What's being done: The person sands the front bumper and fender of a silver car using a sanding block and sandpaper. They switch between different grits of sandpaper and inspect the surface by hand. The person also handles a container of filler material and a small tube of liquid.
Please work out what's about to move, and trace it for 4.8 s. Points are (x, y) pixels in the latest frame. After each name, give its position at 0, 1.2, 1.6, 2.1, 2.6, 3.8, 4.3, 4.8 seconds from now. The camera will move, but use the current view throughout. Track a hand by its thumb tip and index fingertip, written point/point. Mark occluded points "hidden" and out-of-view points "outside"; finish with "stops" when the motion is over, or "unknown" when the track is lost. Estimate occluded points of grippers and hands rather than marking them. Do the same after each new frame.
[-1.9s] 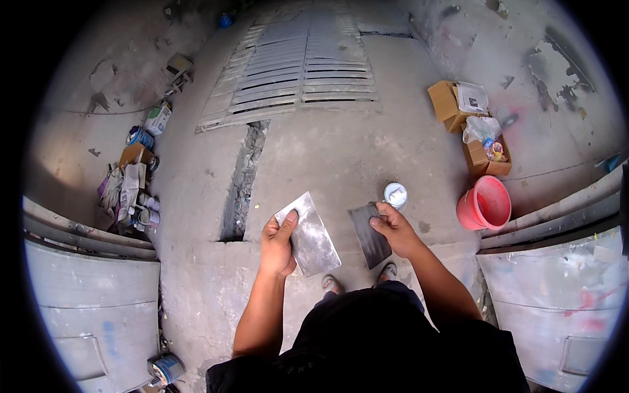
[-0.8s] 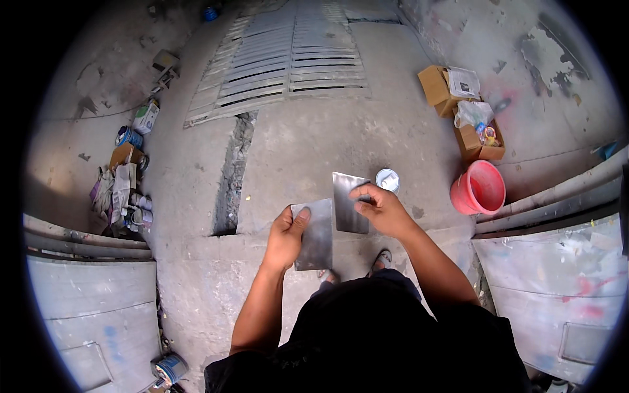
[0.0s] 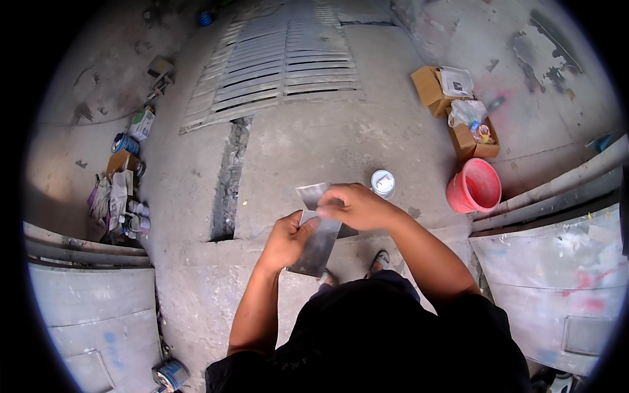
mottled steel scraper blade: (316, 246) (308, 227) (323, 261) (331, 245) (334, 222) (398, 213) (364, 202) (365, 184)
streaked steel scraper blade: (322, 201) (350, 239) (349, 224) (323, 197) (307, 178) (382, 180) (366, 179) (377, 180)
left hand: (315, 221)/(319, 222) (312, 205)/(312, 217) (336, 224)/(336, 232) (320, 210)/(314, 213) (306, 189)/(304, 200) (382, 189)/(378, 195) (363, 181)/(358, 187) (371, 173)/(367, 176)
right hand: (325, 210)/(327, 205) (347, 231)/(350, 219) (356, 198)/(358, 188) (337, 227)/(339, 229) (347, 248)/(350, 244) (412, 214)/(410, 222) (408, 204)/(409, 207) (405, 210)/(406, 212)

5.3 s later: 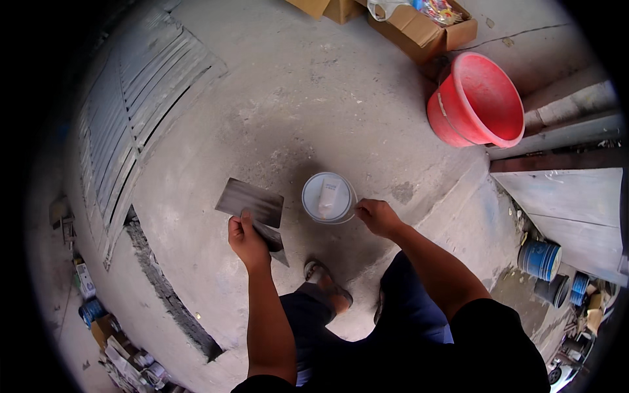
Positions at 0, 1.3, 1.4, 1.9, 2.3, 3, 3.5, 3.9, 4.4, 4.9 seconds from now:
mottled steel scraper blade: (272, 243) (258, 282) (262, 282) (266, 281) (277, 284) (262, 275) (244, 279) (241, 286) (242, 285) (247, 287)
streaked steel scraper blade: (250, 202) (228, 244) (231, 243) (238, 239) (258, 227) (264, 216) (236, 221) (239, 222) (235, 223) (240, 225)
round metal can lid: (326, 196) (326, 196) (326, 196) (329, 190) (402, 186) (383, 222) stops
left hand: (243, 212)/(250, 223) (224, 258)/(232, 267) (227, 257)/(235, 265) (234, 253)/(243, 263) (239, 236)/(251, 247) (246, 234)/(261, 239) (227, 239)/(235, 248) (227, 243)/(236, 250) (222, 243)/(231, 248) (227, 245)/(237, 249)
right hand: (360, 212)/(358, 210) (361, 191)/(362, 186) (353, 187)/(352, 182) (355, 183)/(356, 177) (408, 201)/(407, 194) (322, 252)/(306, 236) (307, 297)/(283, 289) (290, 291)/(266, 290) (295, 296)/(284, 293) (283, 292)/(268, 287)

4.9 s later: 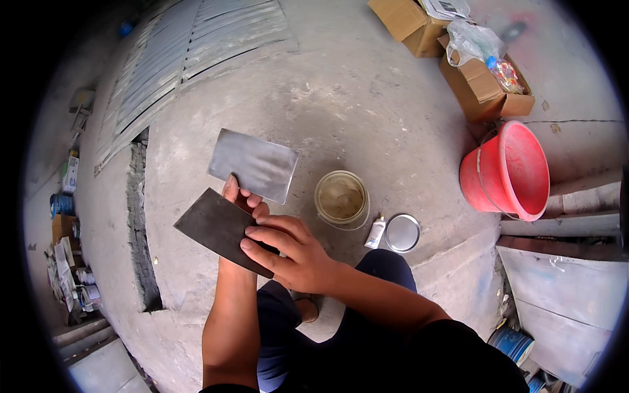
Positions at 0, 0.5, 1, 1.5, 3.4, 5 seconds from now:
mottled steel scraper blade: (226, 232) (355, 194) (332, 194) hidden (378, 190) (383, 190)
streaked steel scraper blade: (253, 165) (224, 180) (223, 196) (229, 198) (340, 220) (345, 210)
left hand: (228, 179)/(236, 188) (197, 179)/(208, 175) (197, 189)/(211, 184) (208, 196)/(218, 189) (329, 215)/(341, 196) (335, 206)/(346, 184)
right hand: (263, 257)/(251, 238) (362, 202)/(359, 191) (335, 205)/(333, 203) (339, 211)/(340, 210) (406, 222)/(388, 206) (415, 224)/(393, 211)

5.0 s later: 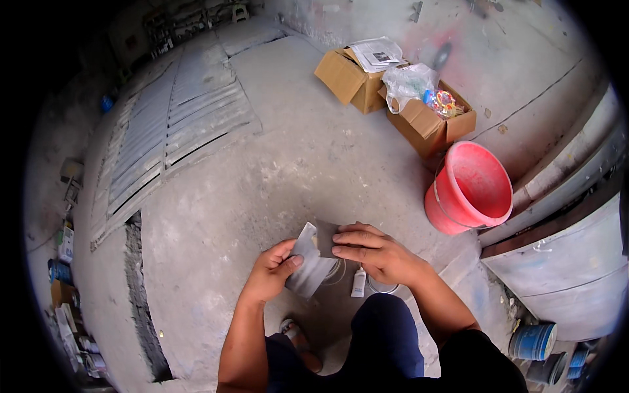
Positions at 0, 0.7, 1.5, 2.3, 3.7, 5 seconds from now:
mottled steel scraper blade: (329, 239) (349, 223) (358, 238) (304, 242) (251, 253) (267, 227)
streaked steel scraper blade: (310, 261) (305, 248) (304, 246) (288, 256) (237, 267) (283, 260)
small white tube: (359, 282) (359, 282) (359, 282) (359, 282) (359, 282) (352, 255)
left hand: (301, 259)/(307, 242) (294, 250)/(297, 232) (294, 248)/(294, 231) (276, 258)/(274, 241) (226, 272)/(222, 256) (277, 262)/(273, 249)
right hand: (364, 258)/(337, 251) (374, 242)/(360, 226) (368, 235)/(365, 226) (396, 286)/(403, 286) (343, 263)/(344, 260) (351, 251)/(353, 236)

